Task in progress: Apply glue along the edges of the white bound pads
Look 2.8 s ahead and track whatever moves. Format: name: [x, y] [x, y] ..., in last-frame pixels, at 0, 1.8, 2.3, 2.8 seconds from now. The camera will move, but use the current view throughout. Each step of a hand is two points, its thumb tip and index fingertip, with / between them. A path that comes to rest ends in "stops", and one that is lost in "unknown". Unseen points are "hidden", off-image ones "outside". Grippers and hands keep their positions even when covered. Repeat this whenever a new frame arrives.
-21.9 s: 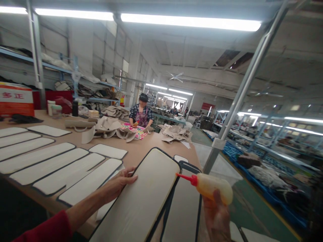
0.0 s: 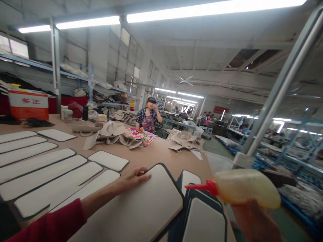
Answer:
glue squeeze bottle with red nozzle: [243, 188] hidden hidden [238, 205]
long white pad with dark binding: [129, 215] outside [111, 235] [121, 224]
left hand: [153, 175]/[150, 178] [152, 191]/[142, 192] [149, 182]/[145, 187] [146, 181]/[145, 184]

